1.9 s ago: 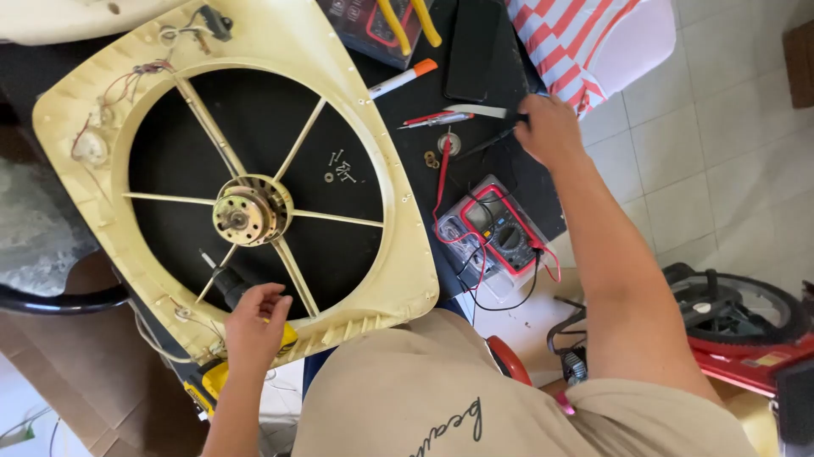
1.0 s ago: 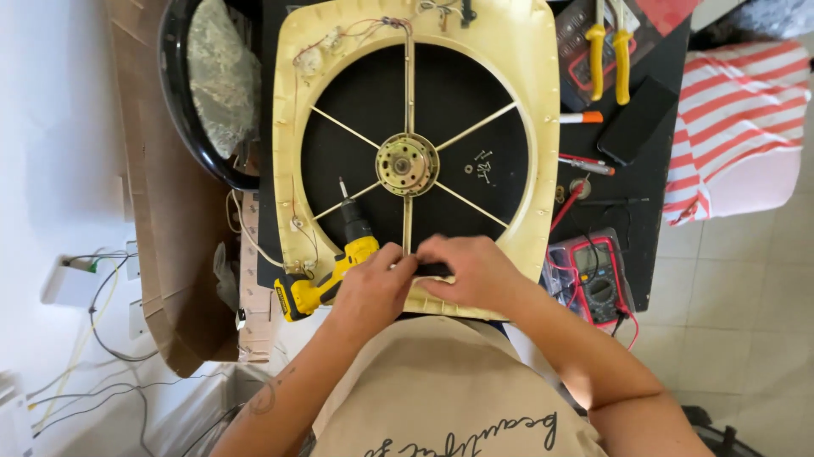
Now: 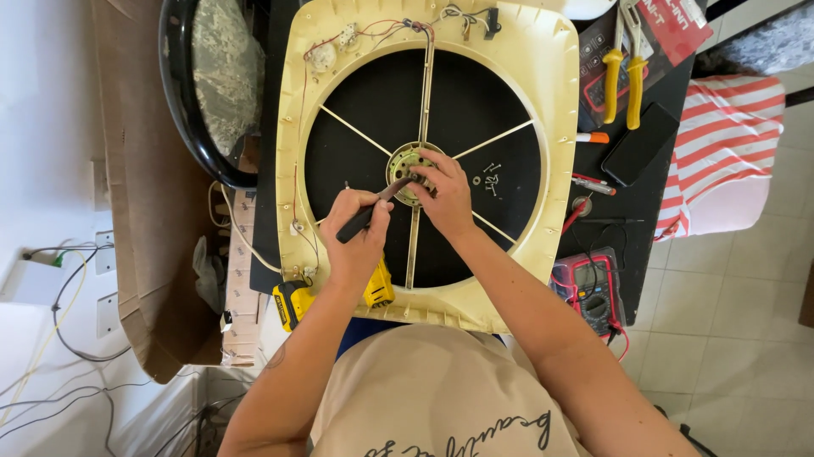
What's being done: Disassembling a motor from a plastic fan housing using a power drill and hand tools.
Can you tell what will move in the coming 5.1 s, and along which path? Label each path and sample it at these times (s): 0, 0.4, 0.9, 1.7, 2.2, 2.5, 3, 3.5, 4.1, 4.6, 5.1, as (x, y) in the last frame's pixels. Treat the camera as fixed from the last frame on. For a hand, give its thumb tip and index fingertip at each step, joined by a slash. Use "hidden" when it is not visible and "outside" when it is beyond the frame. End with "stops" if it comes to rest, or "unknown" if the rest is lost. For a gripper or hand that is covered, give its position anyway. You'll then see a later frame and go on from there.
black-handled knife: (374, 207) (396, 202) (388, 154) (382, 103) (384, 96) (379, 96) (388, 192) (389, 241) (366, 152) (384, 118) (374, 212)
left hand: (378, 200)/(376, 205) (406, 199)/(399, 203) (403, 144)/(388, 164) (391, 115)/(387, 127) (389, 104)/(380, 107) (386, 104)/(379, 110) (399, 187)/(392, 200) (400, 238)/(392, 242) (391, 149)/(376, 169) (394, 127)/(391, 138) (386, 216)/(390, 214)

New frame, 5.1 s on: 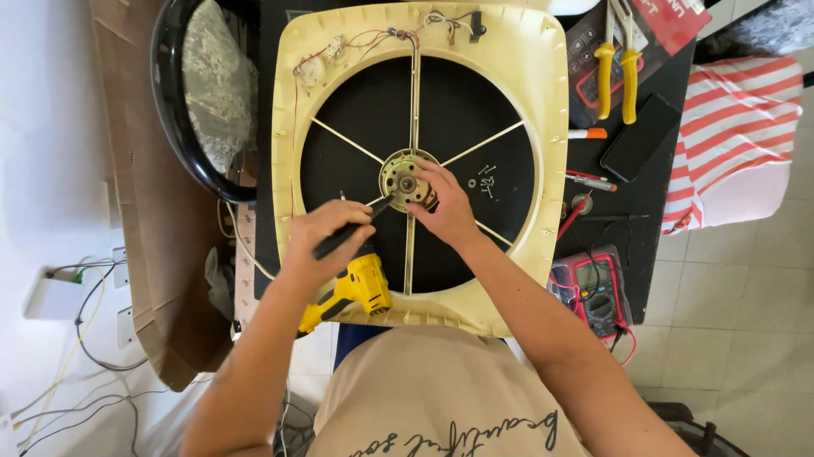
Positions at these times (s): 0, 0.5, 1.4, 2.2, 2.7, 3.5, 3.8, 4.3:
black-handled knife: (357, 225) (359, 219) hidden (418, 159) (410, 164) (394, 163) (384, 164) (355, 177)
left hand: (370, 228)/(374, 226) (383, 213)/(381, 211) (386, 213)/(381, 221) (438, 128)/(418, 130) (411, 149)/(403, 145) (388, 162)/(363, 152) (376, 164)/(332, 154) (345, 177)/(303, 181)
right hand: (406, 203)/(411, 173) (405, 204)/(409, 174) (403, 195)/(403, 176) (399, 197)/(409, 174) (400, 196)/(408, 174) (398, 196)/(408, 169) (397, 195)/(407, 169) (399, 186)/(400, 176)

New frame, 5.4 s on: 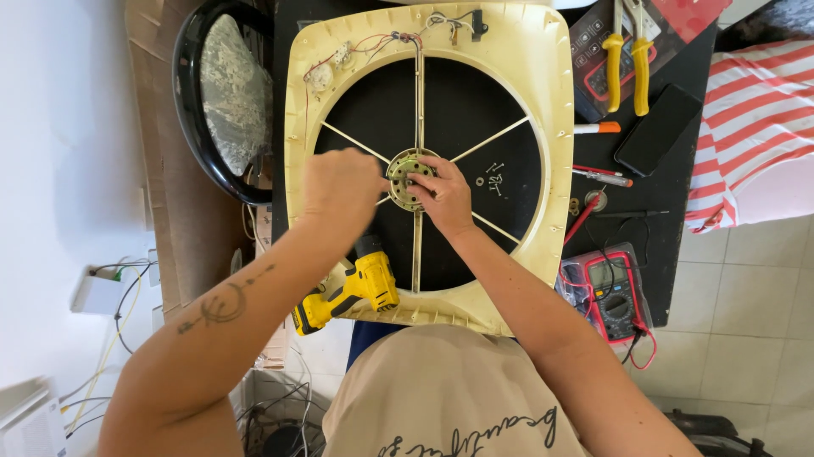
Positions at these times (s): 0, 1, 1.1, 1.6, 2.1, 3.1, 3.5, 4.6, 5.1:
black-handled knife: (392, 185) hidden hidden (396, 183) (379, 163) (347, 183) (345, 190) (353, 200) (359, 206)
left hand: (380, 189)/(360, 190) (380, 173)/(379, 183) (380, 170)/(377, 179) (375, 196)/(364, 191) (375, 166)/(362, 155) (334, 185)/(334, 175) (335, 193)/(333, 183) (344, 207)/(331, 207) (348, 216)/(344, 208)

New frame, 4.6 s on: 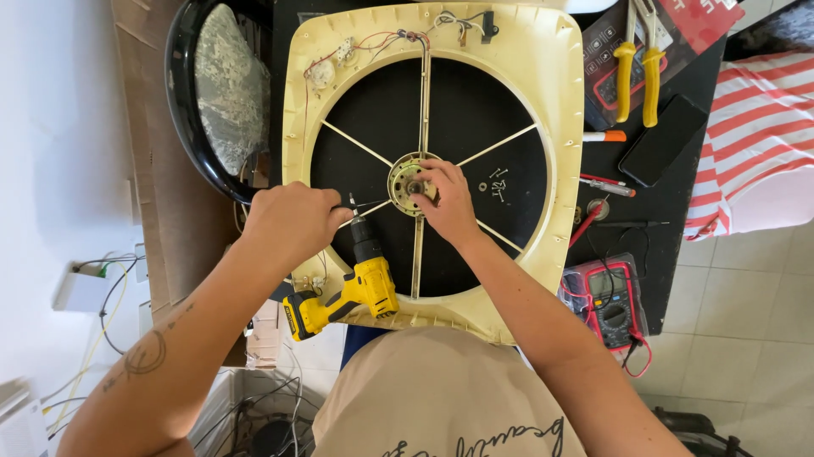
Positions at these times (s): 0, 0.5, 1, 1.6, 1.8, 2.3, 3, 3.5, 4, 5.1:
black-handled knife: (354, 207) (360, 213) (368, 206) (358, 187) (353, 189) (390, 218) (317, 217) (362, 249) (363, 249) (218, 319)
yellow cordless drill: (356, 286) (356, 286) (356, 286) (356, 286) (356, 286) (356, 286) (356, 286) (359, 288) (358, 296) (244, 366)
left hand: (344, 214)/(331, 213) (348, 224)/(344, 215) (357, 219)/(350, 212) (353, 189)/(347, 184) (343, 193)/(344, 183) (377, 218)/(380, 212) (307, 241)/(300, 229) (377, 267)/(351, 264) (379, 272)/(354, 271) (249, 362)/(246, 359)
right hand: (412, 194)/(414, 179) (413, 195)/(415, 182) (416, 193)/(415, 183) (424, 188)/(413, 182) (422, 188)/(412, 183) (422, 189)/(414, 183) (480, 225)/(475, 220) (429, 296)/(425, 291) (499, 264)/(485, 260) (416, 288)/(425, 280)

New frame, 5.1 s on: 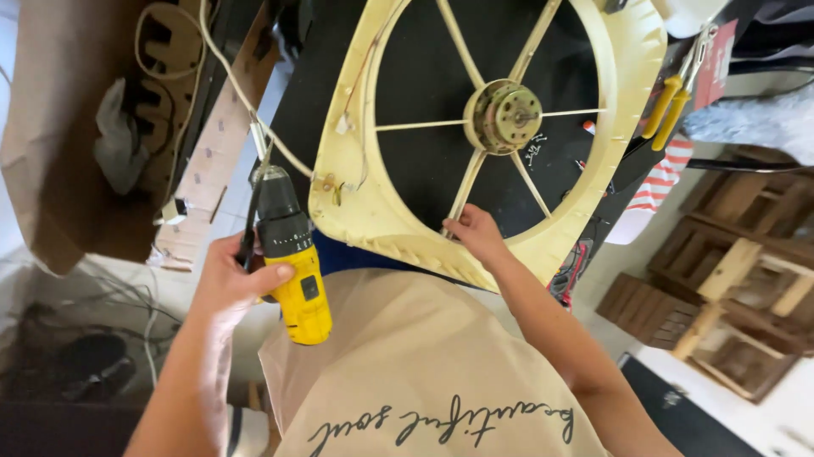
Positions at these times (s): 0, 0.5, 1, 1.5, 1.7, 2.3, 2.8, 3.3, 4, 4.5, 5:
black-handled knife: (256, 197) (252, 211) (274, 192) (281, 184) (295, 182) (298, 181) (292, 182) (278, 187) (298, 208) (304, 213) (302, 215)
yellow cordless drill: (293, 269) (261, 277) (282, 275) (338, 258) (355, 257) (351, 253) (347, 248) (334, 250) (357, 274) (360, 280) (355, 281)
cream plastic fan housing: (483, 117) (489, 111) (491, 110) (491, 116) (502, 119) (504, 122) (462, 119) stops
left hand: (306, 266)/(287, 260) (282, 283)/(277, 247) (314, 264)/(307, 230) (301, 241)/(321, 239) (313, 241)/(332, 227) (312, 236)/(346, 248) (304, 230)/(331, 225) (299, 232)/(323, 228) (318, 256)/(339, 248) (325, 262)/(341, 263) (322, 263)/(338, 264)
right hand: (443, 223)/(446, 217) (456, 223)/(459, 216) (454, 225)/(458, 218) (418, 254)/(431, 209) (420, 266)/(432, 214) (421, 278)/(425, 215) (422, 227)/(424, 216) (426, 222)/(413, 217) (420, 217)/(416, 225) (425, 218)/(411, 220) (490, 192)/(488, 185)

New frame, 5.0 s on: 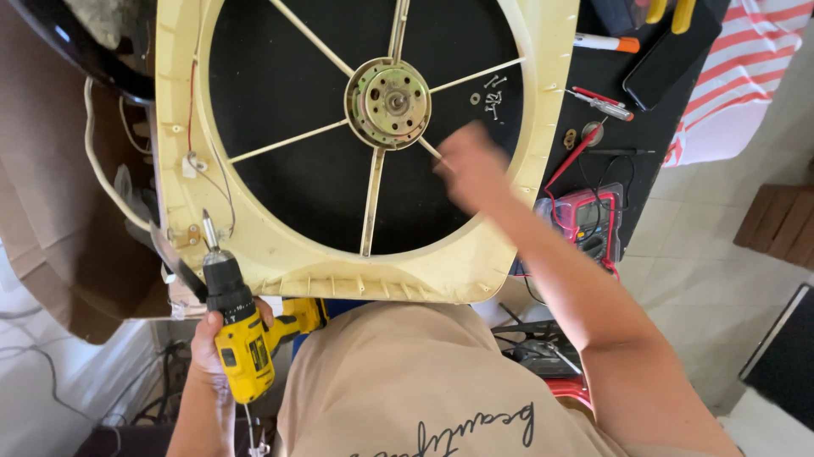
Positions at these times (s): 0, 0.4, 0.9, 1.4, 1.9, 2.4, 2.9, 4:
black-handled knife: (186, 275) (197, 279) (201, 276) (207, 286) (186, 351) outside outside outside
yellow cordless drill: (244, 330) (249, 334) (255, 334) (263, 340) (240, 405) (144, 229) outside outside
round metal fan motor: (390, 103) (390, 103) (390, 103) (390, 103) (390, 103) (390, 103) (390, 103) (378, 120)
cream plastic fan housing: (371, 104) (371, 104) (373, 99) (375, 99) (381, 103) (381, 106) (384, 103) (399, 92)
left hand: (215, 317)/(253, 307) (226, 319)/(259, 304) (234, 319)/(263, 310) (247, 323)/(269, 312) (233, 396)/(251, 386) (84, 232)/(60, 213) outside outside
right hand: (445, 171)/(442, 163) (481, 96)/(479, 99) (449, 180)/(462, 176) (455, 168)/(463, 174) (453, 167)/(461, 174) (450, 171)/(459, 177) (452, 174)/(459, 182) (356, 152)/(388, 87)

